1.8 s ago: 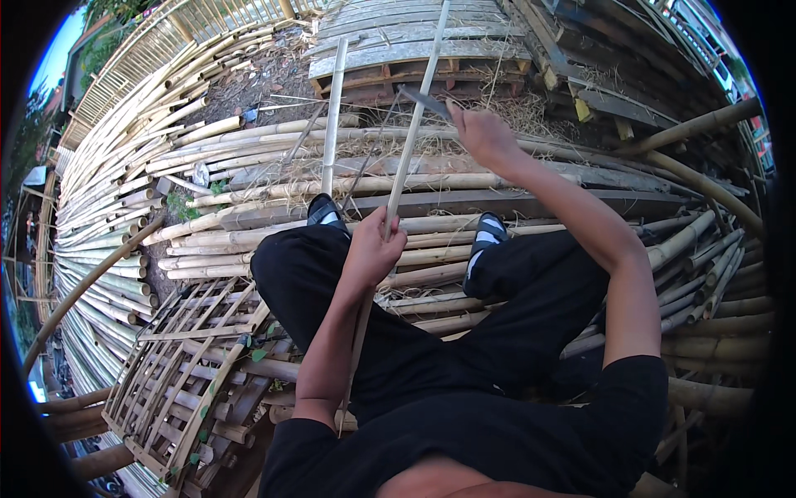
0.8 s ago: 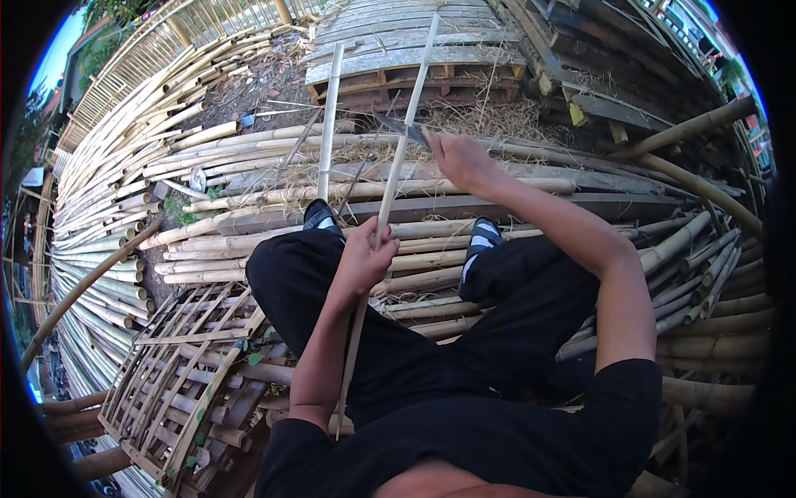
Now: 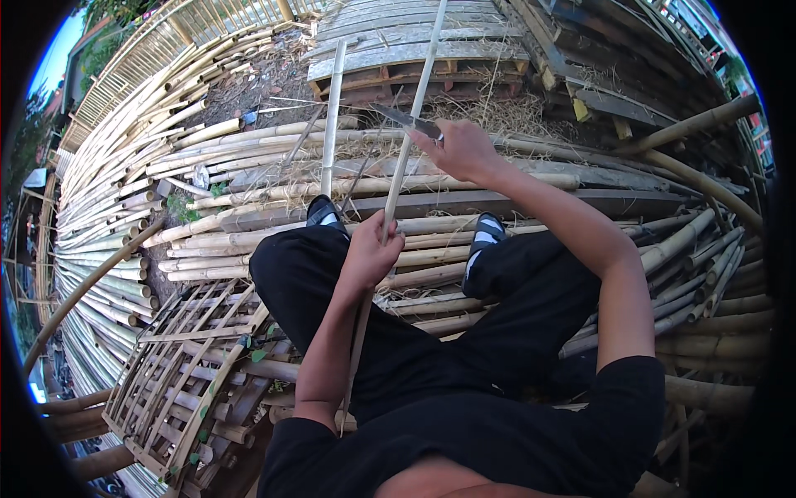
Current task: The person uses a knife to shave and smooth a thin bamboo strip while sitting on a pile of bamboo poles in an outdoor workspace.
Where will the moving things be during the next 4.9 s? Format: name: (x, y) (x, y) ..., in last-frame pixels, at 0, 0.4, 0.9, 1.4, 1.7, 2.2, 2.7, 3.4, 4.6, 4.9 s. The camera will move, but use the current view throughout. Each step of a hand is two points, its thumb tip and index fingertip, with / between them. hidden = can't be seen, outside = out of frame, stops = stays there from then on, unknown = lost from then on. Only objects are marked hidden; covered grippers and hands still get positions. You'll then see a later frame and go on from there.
knife with black handle: (420, 126) (416, 123) (416, 116) (394, 133) (456, 83) (493, 107) (410, 123) (409, 120) (426, 135) (448, 65)
thin bamboo strip: (392, 202) (394, 205) (399, 196) (375, 190) (373, 189) (379, 188) (395, 191) (391, 192) (411, 165) (380, 55)
left hand: (401, 235)/(389, 237) (407, 231)/(394, 237) (395, 206)/(397, 233) (372, 198)/(381, 224) (364, 195)/(379, 223) (379, 199)/(385, 225) (396, 199)/(399, 225) (391, 201)/(396, 224) (391, 200)/(383, 207) (350, 153)/(342, 127)
right hand: (417, 133)/(443, 142) (415, 126)/(438, 147) (418, 120)/(443, 148) (405, 141)/(431, 164) (458, 92)/(475, 126) (482, 122)/(496, 119) (404, 151)/(424, 120) (419, 129)/(436, 143) (438, 148)/(438, 130) (442, 83)/(453, 75)

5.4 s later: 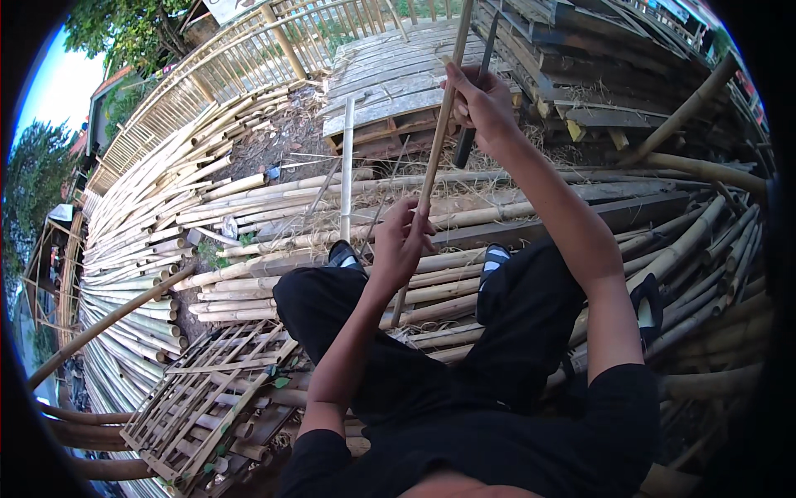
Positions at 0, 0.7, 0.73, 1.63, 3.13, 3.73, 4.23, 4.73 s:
knife with black handle: (481, 77) (447, 121) (445, 125) (426, 201) (428, 206) (508, 109) (465, 111) (433, 123)
thin bamboo strip: (438, 143) (407, 171) (404, 172) (401, 222) (403, 226) (399, 218) (385, 219) (398, 227)
left hand: (427, 210)/(427, 207) (400, 205)/(410, 224) (397, 209)/(407, 227) (411, 242)/(411, 259) (421, 254)/(407, 268) (408, 260)/(397, 276) (396, 262)/(389, 278) (394, 289)/(394, 295)
right hand: (449, 67)/(449, 83) (426, 123)/(428, 136) (425, 132)/(428, 144) (433, 211)/(447, 210) (436, 200)/(446, 196) (501, 124)/(509, 126) (445, 111)/(453, 133) (406, 140)/(414, 154)

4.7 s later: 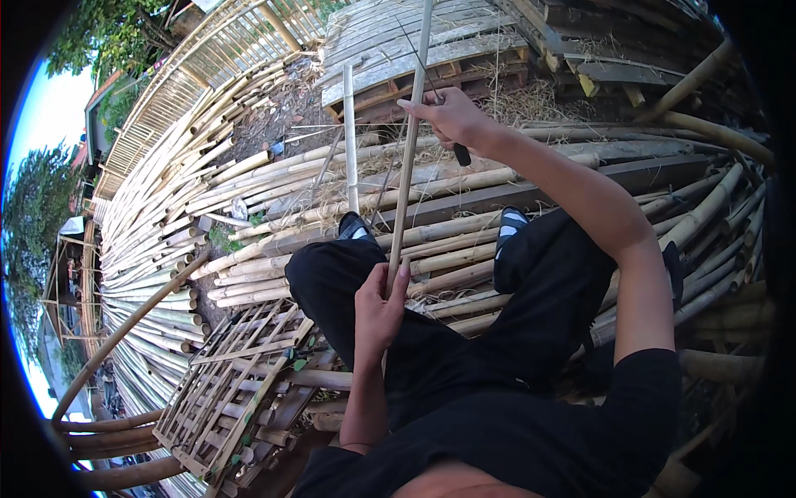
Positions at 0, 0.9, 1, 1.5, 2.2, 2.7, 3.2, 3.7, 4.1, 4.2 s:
knife with black handle: (432, 85) (420, 176) (425, 194) (429, 190) (443, 162) (443, 199) (493, 85) (416, 199) (421, 210) (425, 207)
thin bamboo strip: (403, 199) (393, 164) (400, 161) (408, 168) (425, 180) (421, 177) (405, 183) (399, 178) (403, 180) (406, 180)
left hand: (403, 266)/(403, 272) (406, 207)/(411, 217) (423, 211)/(416, 217) (429, 227)/(419, 219) (431, 213)/(438, 227) (425, 216)/(427, 226) (412, 219)/(416, 231) (409, 217)/(414, 223) (429, 230)/(417, 231) (431, 233)/(417, 233)
right hand: (404, 106)/(415, 120) (425, 192)/(442, 189) (436, 203)/(444, 198) (438, 193)/(443, 191) (450, 175)/(477, 173) (458, 201)/(468, 194) (495, 105)/(516, 113) (427, 204)/(438, 196) (430, 215)/(437, 208) (432, 211)/(440, 203)

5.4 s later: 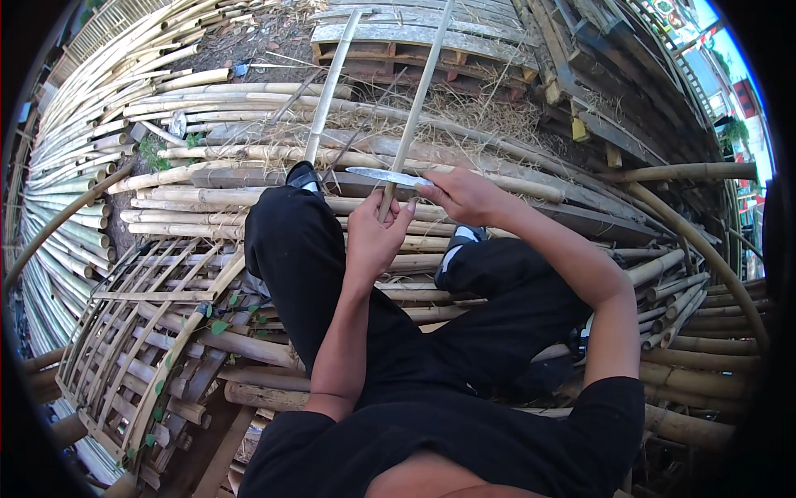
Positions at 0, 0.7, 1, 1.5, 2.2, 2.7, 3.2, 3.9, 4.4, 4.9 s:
knife with black handle: (410, 181) (531, 80) (438, 147) (539, 67) (456, 93) (477, 94) (478, 69) (435, 143) (428, 178) (473, 104)
thin bamboo strip: (403, 149) (410, 148) (416, 147) (417, 151) (405, 156) (421, 151) (427, 149) (430, 139) (421, 154) (428, 158)
left hand: (412, 206)/(397, 216) (408, 197)/(405, 216) (399, 191)/(410, 204) (396, 196)/(406, 211) (393, 193)/(402, 209) (403, 199)/(414, 214) (404, 207)/(413, 224) (407, 187)/(415, 208) (406, 188)/(414, 207) (414, 191)/(418, 210)
right hand: (423, 191)/(436, 191) (531, 93)/(530, 110) (451, 154)/(458, 157) (533, 74)/(533, 92) (464, 108)/(475, 118) (477, 102)/(487, 118) (458, 89)/(459, 105) (450, 163)/(461, 160) (442, 189)/(450, 186) (489, 106)/(492, 116)

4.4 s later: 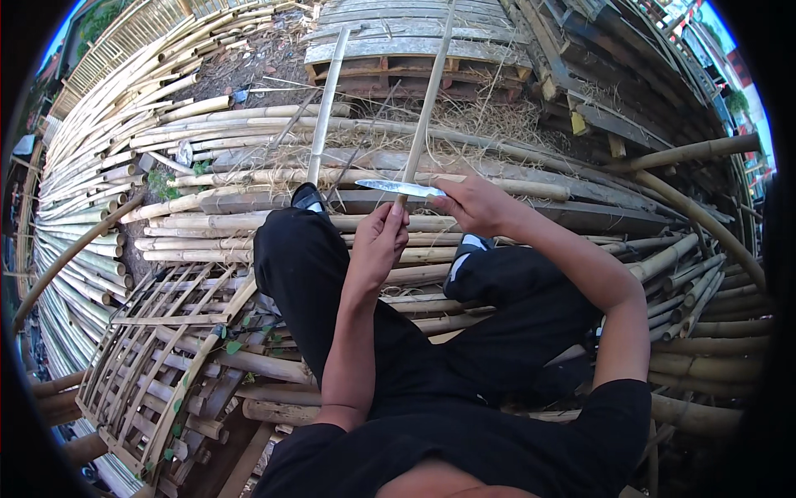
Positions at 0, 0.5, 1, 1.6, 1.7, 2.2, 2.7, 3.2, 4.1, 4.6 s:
knife with black handle: (422, 190) (464, 111) (455, 133) (402, 218) (402, 217) (495, 85) (419, 204) (492, 97) (467, 121) (466, 108)
thin bamboo strip: (410, 168) (420, 171) (408, 188) (405, 189) (405, 190) (401, 191) (404, 187) (402, 185) (409, 187) (414, 186)
left hand: (399, 203)/(408, 221) (410, 205)/(415, 223) (416, 224)/(412, 240) (398, 225)/(403, 233) (399, 226)/(402, 234) (399, 226)/(402, 239) (399, 224)/(401, 236) (398, 226)/(400, 237) (406, 225)/(408, 237) (404, 227)/(405, 223)
right hand: (436, 200)/(445, 197) (480, 111)/(485, 121) (468, 144)/(481, 152) (417, 227)/(433, 227) (419, 224)/(435, 224) (499, 101)/(508, 118) (428, 212)/(441, 208) (501, 113)/(510, 129) (483, 133)/(493, 146) (479, 119)/(490, 130)

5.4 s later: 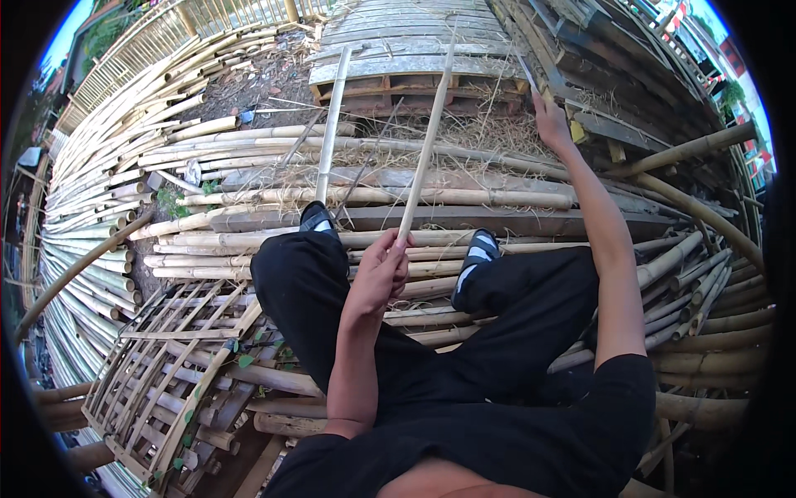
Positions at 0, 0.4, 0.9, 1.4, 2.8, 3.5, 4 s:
knife with black handle: (531, 80) (429, 196) (497, 136) (437, 205) (475, 141) (460, 148) (503, 122)
thin bamboo strip: (413, 199) (412, 201) (427, 220) (426, 222) (413, 215) (409, 211) (403, 214)
left hand: (405, 241)/(416, 247) (407, 241)/(405, 252) (415, 256)/(411, 266) (417, 257)/(410, 265) (403, 252)/(398, 264) (399, 248)/(397, 266) (394, 248)/(397, 268)
right hand: (524, 100)/(527, 117) (440, 202)/(458, 204) (500, 144)/(516, 158) (450, 208)/(471, 212) (487, 151)/(498, 168) (473, 161)/(485, 175) (509, 132)/(516, 152)

